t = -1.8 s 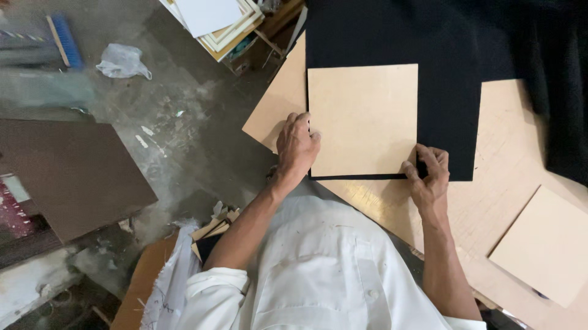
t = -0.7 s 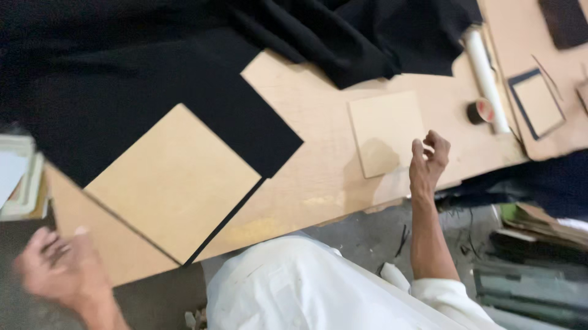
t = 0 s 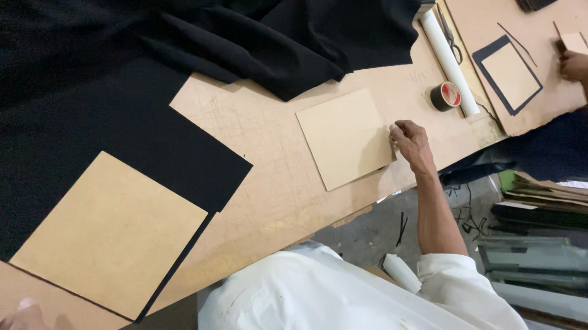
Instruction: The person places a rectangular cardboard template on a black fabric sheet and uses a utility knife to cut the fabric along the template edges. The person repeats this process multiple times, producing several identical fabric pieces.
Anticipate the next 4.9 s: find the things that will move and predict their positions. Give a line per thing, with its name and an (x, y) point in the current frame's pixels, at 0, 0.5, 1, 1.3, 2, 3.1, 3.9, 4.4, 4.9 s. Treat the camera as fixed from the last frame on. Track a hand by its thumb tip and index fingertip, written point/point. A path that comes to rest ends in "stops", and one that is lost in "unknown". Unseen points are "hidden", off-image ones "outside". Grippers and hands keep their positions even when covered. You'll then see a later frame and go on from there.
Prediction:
red and grey utility knife: hidden (378, 166) (330, 128) (287, 94) (95, 196) (99, 212) (139, 163) (165, 138) (178, 124)
right hand: (391, 127)/(394, 121) (362, 167)/(397, 137) (393, 128)/(411, 105) (301, 114)/(298, 79) (134, 176)/(94, 180) (144, 175)/(96, 192) (178, 127)/(138, 142) (203, 103)/(165, 118) (219, 93)/(178, 104)

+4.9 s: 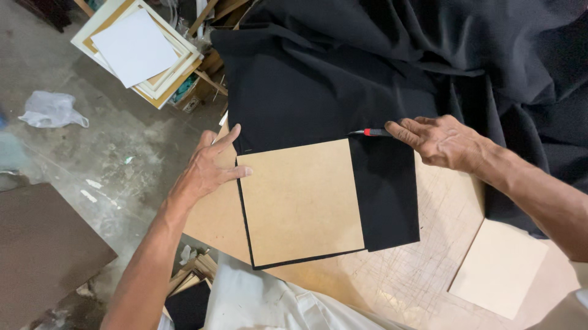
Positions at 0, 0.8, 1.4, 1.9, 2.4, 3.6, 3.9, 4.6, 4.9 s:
square cardboard template: (300, 202) (300, 202) (300, 202) (300, 202) (300, 202) (300, 202) (324, 194) (310, 198) (312, 206)
red and grey utility knife: (378, 133) (385, 129) (383, 134) (373, 154) (372, 167) (437, 259) (456, 268) stops
left hand: (250, 175)/(237, 127) (256, 168)/(244, 122) (252, 164)/(233, 116) (329, 156)/(384, 123) (326, 155)/(381, 121) (325, 123)/(381, 85) (290, 135)/(280, 101) (284, 155)/(270, 128) (275, 153)/(265, 127)
right hand: (427, 139)/(391, 119) (434, 135)/(397, 115) (422, 152)/(395, 122) (373, 179)/(380, 159) (371, 189)/(379, 168) (421, 270)/(436, 252) (392, 237)/(417, 221) (345, 202)/(353, 193) (406, 219)/(432, 212)

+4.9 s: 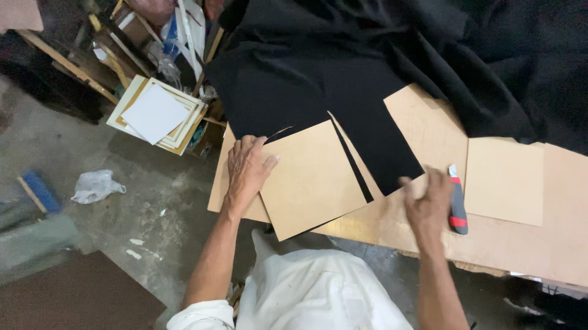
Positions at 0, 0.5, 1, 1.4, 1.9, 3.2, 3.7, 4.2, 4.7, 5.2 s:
red and grey utility knife: (457, 202) (477, 191) (293, 191) (280, 183) (268, 179) (262, 186) (247, 170) (235, 163) (253, 176) (242, 164)
large black fabric sheet: (390, 50) (359, 57) (346, 66) (347, 74) (355, 79) (343, 74) (335, 76) (333, 72) (331, 74) (325, 73)
left hand: (274, 158)/(260, 140) (245, 127)/(226, 125) (241, 114)/(233, 114) (266, 138)/(265, 118) (269, 142)/(271, 128) (258, 139)/(259, 122) (256, 140)/(256, 121) (253, 137)/(253, 120) (246, 135)/(244, 112) (243, 138)/(240, 114)
right hand: (406, 185)/(427, 171) (473, 193)/(470, 194) (312, 196)/(310, 184) (295, 191)/(298, 175) (286, 183)/(287, 168) (280, 196)/(286, 176) (266, 178)/(264, 165) (252, 178)/(249, 165) (271, 192)/(272, 173) (263, 174)/(260, 160)

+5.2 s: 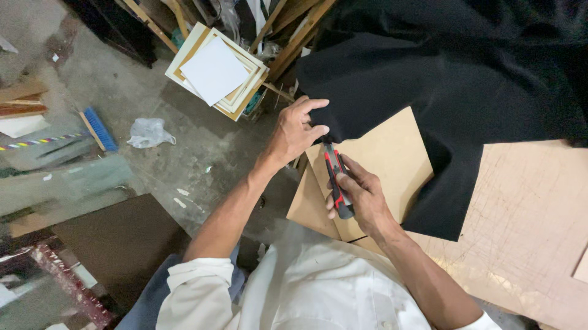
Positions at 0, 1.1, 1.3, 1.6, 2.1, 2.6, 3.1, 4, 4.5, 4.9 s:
square cardboard template: (375, 170) (375, 170) (375, 170) (375, 170) (364, 177) (361, 177) (384, 198) (376, 186) stops
red and grey utility knife: (337, 180) (342, 209) (386, 196) (441, 196) (428, 174) (510, 143) (525, 184) (497, 90) (523, 99) (573, 125)
large black fabric sheet: (450, 73) (447, 69) (453, 67) (481, 69) (494, 64) (509, 51) (518, 71) (518, 59) (522, 58) (527, 72)
left hand: (324, 130)/(326, 102) (314, 113)/(315, 87) (311, 112)/(308, 79) (327, 147)/(314, 125) (334, 174)/(293, 150) (309, 153)/(282, 140) (357, 140)/(344, 122) (332, 57)/(329, 37) outside (342, 43)/(328, 27)
right hand: (341, 177)/(336, 157) (349, 209)/(337, 187) (384, 210)/(383, 189) (428, 205)/(450, 207) (428, 190)/(442, 189) (498, 165)/(507, 165) (510, 203)/(526, 204) (495, 102)/(510, 100) (516, 109)/(535, 108) (530, 138)/(550, 134)

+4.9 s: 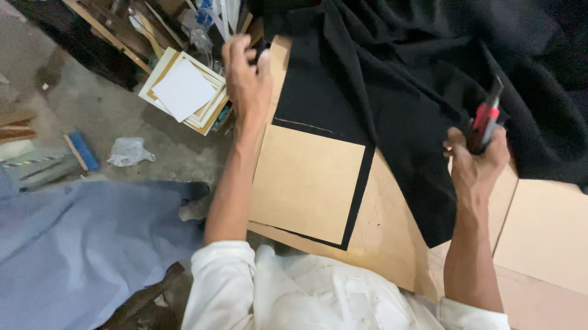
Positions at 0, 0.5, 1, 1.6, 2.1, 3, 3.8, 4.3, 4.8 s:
red and grey utility knife: (486, 117) (427, 166) (434, 96) (421, 79) (429, 136) (387, 144) (384, 147) (319, 131) (308, 124)
large black fabric sheet: (423, 69) (423, 69) (463, 66) (448, 68) (436, 71) (436, 71) (436, 71) (426, 69) (437, 70)
left hand: (269, 56)/(254, 42) (334, 142)/(331, 128) (353, 93)/(348, 73) (342, 110)/(333, 94) (361, 128)/(354, 106) (368, 130)/(356, 98) (317, 88)/(301, 64) (313, 85)/(298, 79) (297, 94)/(294, 85)
right hand: (452, 132)/(470, 127) (413, 170)/(418, 174) (420, 110)/(435, 95) (425, 88)/(436, 83) (415, 149)/(427, 142) (398, 155)/(397, 143) (391, 159)/(395, 147) (336, 142)/(336, 128) (322, 134)/(324, 123)

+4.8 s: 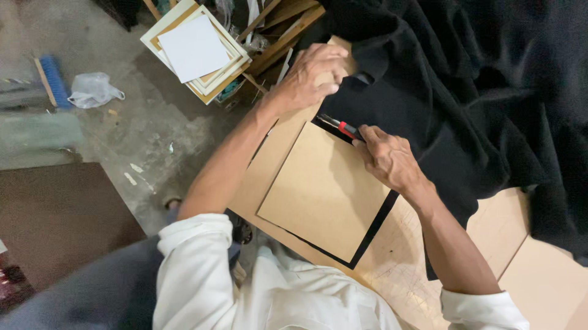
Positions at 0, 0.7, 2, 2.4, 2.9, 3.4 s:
square cardboard template: (326, 191) (326, 191) (326, 191) (333, 185) (334, 183) (331, 178)
red and grey utility knife: (349, 130) (341, 135) (528, 237) (522, 279) stops
left hand: (339, 94)/(340, 83) (311, 141)/(331, 110) (312, 133)/(328, 86) (297, 181)/(283, 156) (293, 182)/(277, 154) (280, 156)/(283, 153)
right hand: (357, 143)/(361, 132) (352, 149)/(357, 137) (512, 245)/(525, 236) (408, 259)/(421, 240) (366, 230)/(371, 214) (385, 230)/(394, 218)

